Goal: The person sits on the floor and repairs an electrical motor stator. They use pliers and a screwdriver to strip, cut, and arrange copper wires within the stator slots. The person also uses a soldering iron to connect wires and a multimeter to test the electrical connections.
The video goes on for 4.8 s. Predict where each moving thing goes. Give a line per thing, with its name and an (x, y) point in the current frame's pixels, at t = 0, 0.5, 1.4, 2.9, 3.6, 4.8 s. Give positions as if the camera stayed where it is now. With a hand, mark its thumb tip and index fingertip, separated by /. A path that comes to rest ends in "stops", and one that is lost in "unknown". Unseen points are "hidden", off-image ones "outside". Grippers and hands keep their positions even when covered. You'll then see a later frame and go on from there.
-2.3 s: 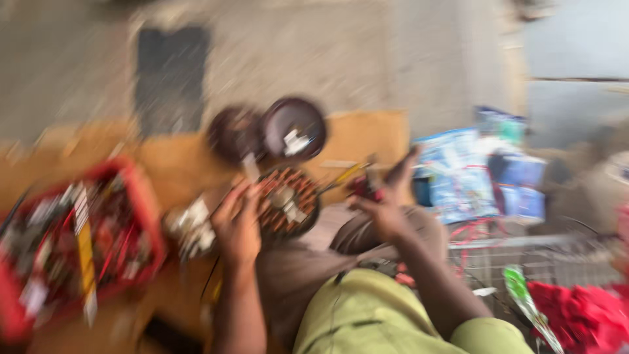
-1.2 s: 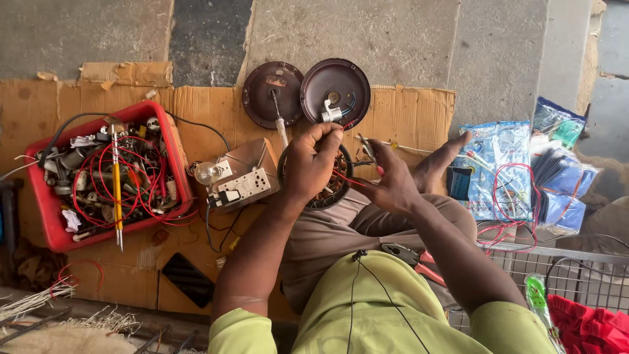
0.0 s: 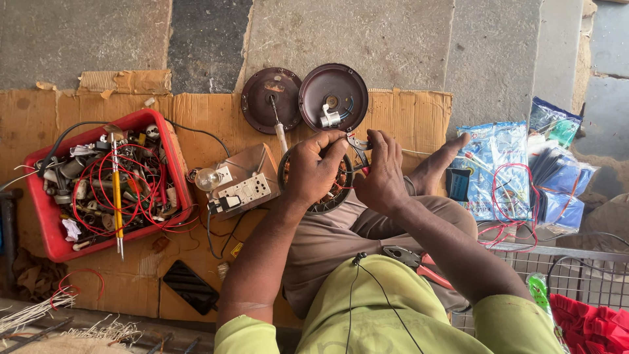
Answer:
small red-handled wire stripper: (361, 154) (363, 154) (419, 139) (364, 150) (403, 142) (366, 158)
red and black stator lead wires: (345, 138) (347, 140) (309, 126) (348, 134) (324, 140) (350, 147)
left hand: (345, 141)/(348, 136) (348, 144)/(349, 137) (322, 136)/(319, 126) (348, 140)/(348, 132) (346, 147)/(327, 151) (354, 150)/(353, 136)
right hand: (360, 175)/(372, 129) (373, 171)/(371, 139) (406, 148)/(413, 130) (377, 172)/(371, 135) (387, 167)/(397, 130) (378, 184)/(375, 134)

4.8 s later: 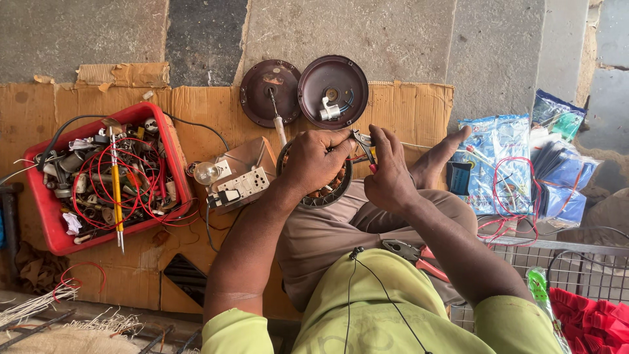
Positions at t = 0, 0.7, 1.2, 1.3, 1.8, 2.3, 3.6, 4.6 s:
small red-handled wire stripper: (366, 149) (365, 149) (399, 140) (399, 144) (369, 154) (364, 154) (389, 155) (173, 297)
red and black stator lead wires: (349, 139) (348, 140) (344, 153) (344, 152) (350, 133) (347, 133) (294, 158) (294, 158)
left hand: (353, 141)/(352, 127) (356, 146)/(354, 140) (348, 155)/(337, 139) (347, 156)/(342, 140) (351, 138)/(349, 127) (350, 139)/(352, 129) (323, 200)/(300, 182) (156, 290)/(146, 268)
right hand: (377, 177)/(374, 125) (377, 170)/(373, 135) (383, 168)/(396, 136) (382, 174)/(396, 140) (372, 182)/(375, 135) (371, 179)/(372, 133) (393, 184)/(401, 149) (435, 205)/(433, 192)

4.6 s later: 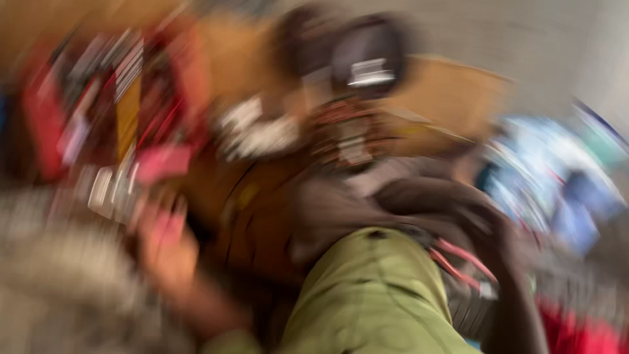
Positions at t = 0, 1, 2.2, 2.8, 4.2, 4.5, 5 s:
small red-handled wire stripper: (162, 224) (194, 183) (227, 181) stops
large pliers with orange-red handles: (444, 256) (446, 242) (253, 214) (168, 85) stops
red and black stator lead wires: (348, 121) (348, 121) (348, 121) (418, 138) (397, 94) (398, 91) (394, 98)
left hand: (157, 215)/(149, 190) (192, 179)/(200, 178) (259, 191)/(270, 190) (260, 167)/(263, 161) (400, 103)/(407, 94) (402, 94)/(401, 89) (403, 100)/(392, 97)
right hand: (448, 208)/(450, 195) (438, 248)/(448, 233) (430, 220)/(410, 181) (464, 174)/(466, 166) (406, 98)/(403, 91) (401, 98)/(407, 89) (401, 98)/(411, 95)

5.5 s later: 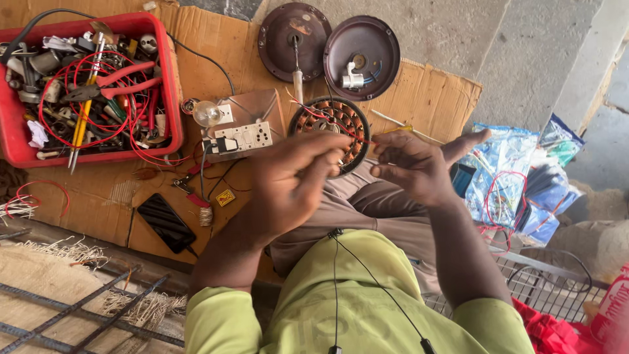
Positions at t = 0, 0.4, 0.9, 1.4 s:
red and black stator lead wires: (316, 113) (373, 127) (360, 113) (352, 131)
left hand: (329, 150)/(337, 134) (357, 140)/(373, 126) (362, 122)/(364, 114) (362, 132)/(352, 123)
right hand: (378, 164)/(377, 143) (371, 134)/(385, 135) (361, 112)/(383, 119) (404, 89)/(402, 100)

